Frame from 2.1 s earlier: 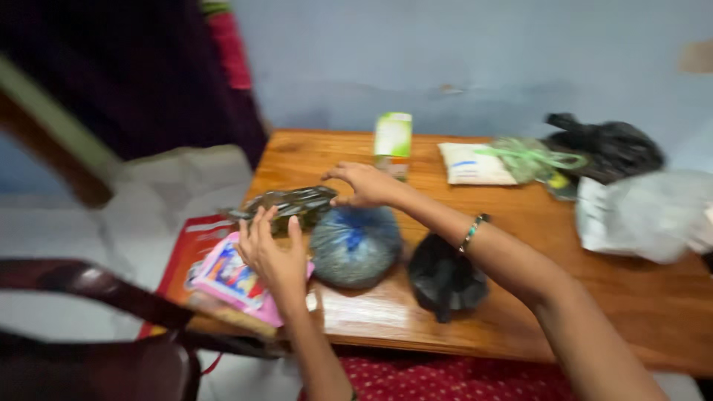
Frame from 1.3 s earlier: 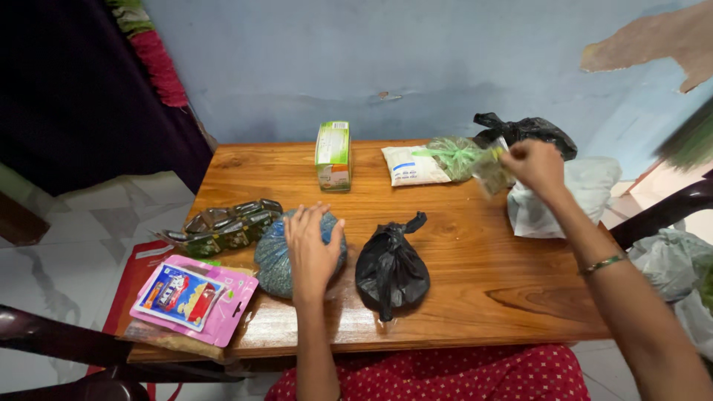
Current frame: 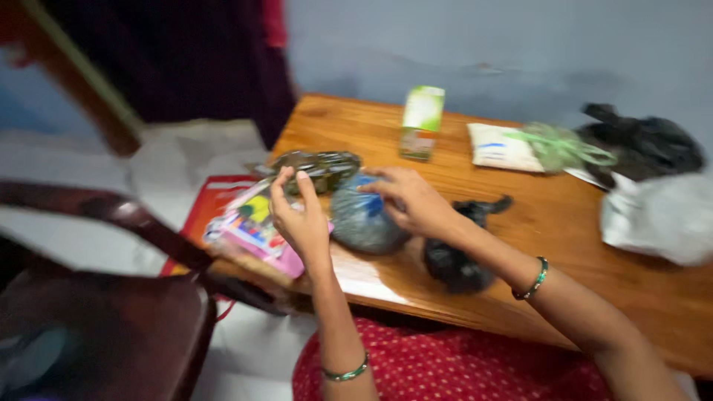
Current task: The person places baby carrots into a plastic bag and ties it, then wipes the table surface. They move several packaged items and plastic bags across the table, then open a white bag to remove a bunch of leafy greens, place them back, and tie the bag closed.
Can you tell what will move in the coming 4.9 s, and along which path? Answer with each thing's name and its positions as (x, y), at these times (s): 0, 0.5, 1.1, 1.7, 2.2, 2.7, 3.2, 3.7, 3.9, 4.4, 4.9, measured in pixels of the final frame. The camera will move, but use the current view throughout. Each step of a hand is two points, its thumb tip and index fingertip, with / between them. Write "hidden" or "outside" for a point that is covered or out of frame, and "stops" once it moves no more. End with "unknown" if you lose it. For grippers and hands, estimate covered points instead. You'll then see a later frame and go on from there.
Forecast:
blue and purple ACT II popcorn packet: (584, 176) (591, 179) (571, 175) (544, 220) (567, 186) (347, 199) (258, 200) (281, 203) stops
small knotted black plastic bag: (459, 256) (459, 256) (459, 256) (459, 256) (459, 256) (459, 256) (459, 256) (459, 256) (459, 256) (475, 242) (468, 248)
small green plastic bag of grains: (556, 147) (556, 147) (556, 147) (556, 147) (556, 147) (556, 147) (556, 147) (556, 147) (556, 147) (552, 145) (581, 131)
left hand: (302, 177)/(292, 174) (412, 173)/(402, 170) (391, 175)/(382, 171) (386, 174)/(378, 172) (373, 178)/(366, 177) (275, 187)/(273, 186) (243, 200)/(243, 205) (377, 176)/(365, 169) (490, 235)/(474, 197) (482, 208)/(477, 198) (475, 217)/(468, 206)
right hand: (390, 203)/(364, 190) (586, 194)/(584, 181) (571, 182)/(573, 178) (540, 235)/(548, 225) (575, 174)/(567, 175) (348, 190)/(344, 174) (280, 203)/(281, 178) (509, 201)/(497, 196) (538, 229)/(528, 223) (562, 155)/(560, 143) (591, 118)/(588, 112)

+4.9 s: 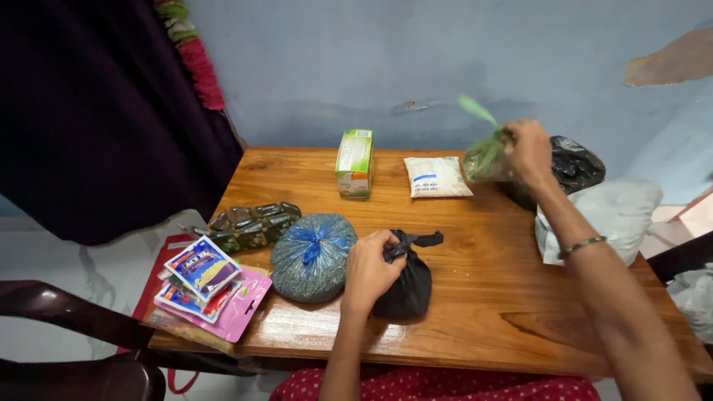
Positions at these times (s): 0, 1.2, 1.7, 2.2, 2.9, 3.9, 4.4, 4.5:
small green plastic bag of grains: (488, 156) (453, 266) stops
Hatsun curd pouch: (437, 177) (444, 161) (418, 247) (393, 223) (386, 233) (134, 269) (160, 253) (185, 245)
green cardboard box: (354, 164) (354, 164) (354, 164) (354, 164) (354, 164) (337, 157) (255, 179) (259, 173)
left hand: (402, 253)/(394, 243) (376, 237)/(360, 228) (388, 248)/(390, 232) (371, 235)/(368, 217) (369, 232)/(366, 217) (141, 289)/(142, 279) (175, 273)/(177, 264) (200, 259)/(201, 249)
right hand: (503, 140)/(499, 135) (458, 134)/(454, 128) (434, 197)/(426, 195) (476, 213)/(452, 194) (438, 233)/(439, 220) (322, 168)/(345, 131) (246, 168)/(251, 154) (240, 171)/(240, 167)

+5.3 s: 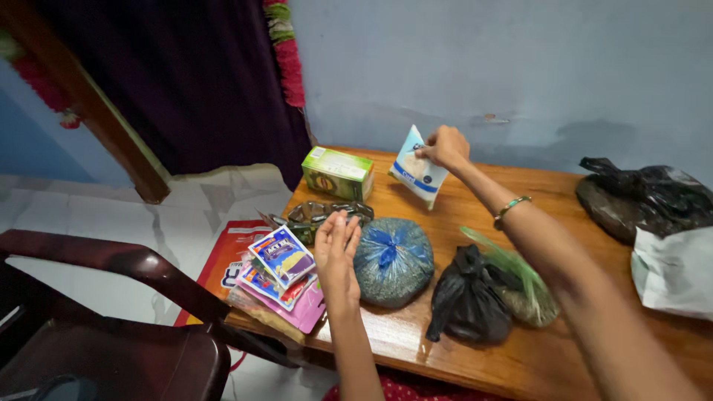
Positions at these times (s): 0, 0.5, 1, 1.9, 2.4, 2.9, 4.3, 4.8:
small knotted black plastic bag: (471, 299) (471, 299) (471, 299) (471, 299) (474, 301) (471, 301) (414, 201) (401, 192)
small green plastic bag of grains: (528, 292) (528, 292) (528, 292) (528, 292) (528, 278) (403, 191) (464, 205) hidden
larger black plastic bag: (646, 200) (646, 200) (646, 200) (646, 200) (646, 200) (646, 200) (644, 209) (494, 183)
left hand: (337, 223)/(338, 215) (357, 216)/(363, 214) (436, 231)/(430, 226) (442, 229)/(430, 222) (480, 280)/(473, 254) (476, 272)/(471, 256) (424, 195)/(410, 189) (427, 194)/(416, 189)
right hand: (418, 155)/(428, 146) (485, 183)/(479, 180) (547, 241)/(544, 242) (508, 152)/(499, 144) (513, 258)/(508, 246) (427, 181)/(418, 173) (645, 179)/(649, 168) (519, 148)/(515, 138)

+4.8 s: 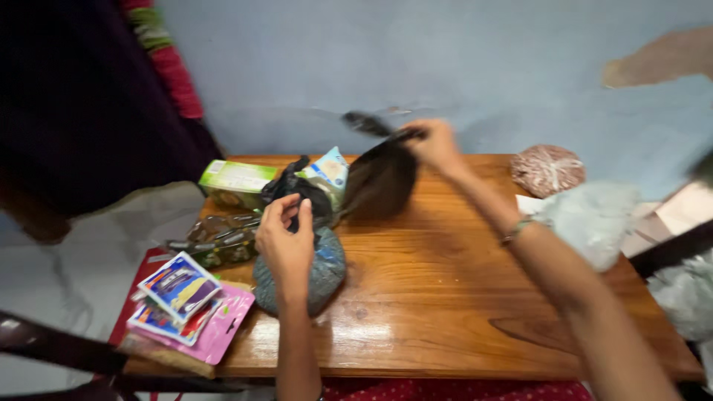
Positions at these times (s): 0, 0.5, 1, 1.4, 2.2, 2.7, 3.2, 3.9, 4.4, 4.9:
larger black plastic bag: (380, 178) (394, 232) stops
clear bag of peanuts: (547, 170) (547, 170) (541, 181) (463, 161) (350, 199) stops
white plastic bag: (584, 222) (584, 222) (584, 222) (584, 222) (584, 222) (570, 220) (478, 221) (485, 241) (486, 241) (489, 237)
left hand: (305, 201)/(295, 198) (332, 203)/(323, 199) (334, 199)/(325, 196) (365, 230)/(361, 211) (384, 238)/(367, 231) (409, 249)/(394, 231) (410, 253)/(395, 233) (426, 264)/(414, 263) (437, 262)/(432, 256) (437, 255)/(428, 250)
right hand: (404, 139)/(399, 130) (473, 155)/(478, 154) (567, 170)/(565, 171) (480, 123)/(480, 119) (480, 194)/(483, 184) (591, 207)/(599, 203) (484, 233)/(503, 185) (475, 266)/(468, 249) (450, 263)/(446, 254) (461, 262)/(461, 257)

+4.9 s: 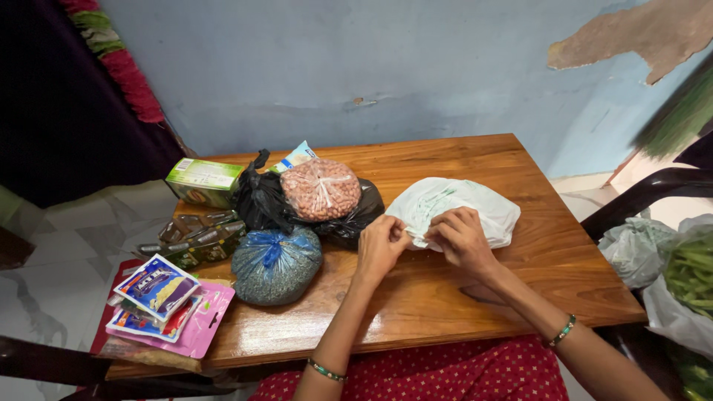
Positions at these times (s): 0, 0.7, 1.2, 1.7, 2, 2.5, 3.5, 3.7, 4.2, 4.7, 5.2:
white plastic bag: (453, 209) (454, 213) (461, 214) (459, 212) (462, 212) (454, 213) (445, 221) (444, 221) (439, 207) (449, 215) (448, 219)
left hand: (410, 234)/(401, 229) (397, 224)/(389, 229) (410, 232)/(399, 225) (404, 232)/(398, 224) (412, 236)/(399, 225) (402, 229)/(394, 211) (390, 246)/(383, 240) (393, 239)/(371, 216) (390, 223)/(386, 223) (395, 229)/(384, 223) (439, 235)/(435, 227)
right hand: (433, 237)/(432, 232) (429, 247)/(434, 240) (432, 224)/(432, 217) (429, 249)/(428, 251) (427, 230)/(417, 216) (462, 185)/(452, 178) (480, 134)/(468, 126) (449, 170)/(454, 158) (474, 183)/(463, 166) (436, 219)/(436, 202) (460, 233)/(466, 229)

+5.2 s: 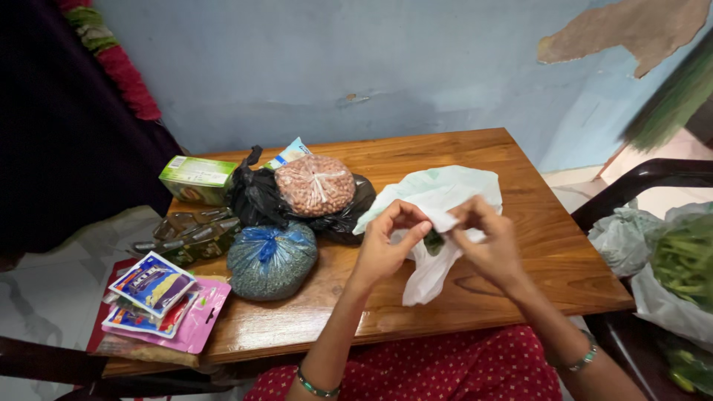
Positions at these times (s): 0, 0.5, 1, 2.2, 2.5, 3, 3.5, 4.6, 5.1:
white plastic bag: (437, 212) (451, 229) (456, 239) (485, 238) (476, 238) (488, 235) (501, 222) (489, 236) (461, 203)
left hand: (429, 228)/(425, 220) (405, 246)/(414, 214) (392, 247)/(416, 218) (403, 268)/(441, 217) (416, 281)/(452, 238) (453, 268)/(451, 213) (355, 191)/(361, 196) (441, 137)/(428, 153) (379, 97)/(373, 104)
right hand: (449, 225)/(455, 221) (520, 235)/(512, 200) (521, 266)/(506, 219) (519, 285)/(512, 221) (450, 265)/(437, 248) (457, 205)/(446, 187) (549, 241)/(541, 225) (530, 245)/(520, 234) (510, 232)/(502, 223)

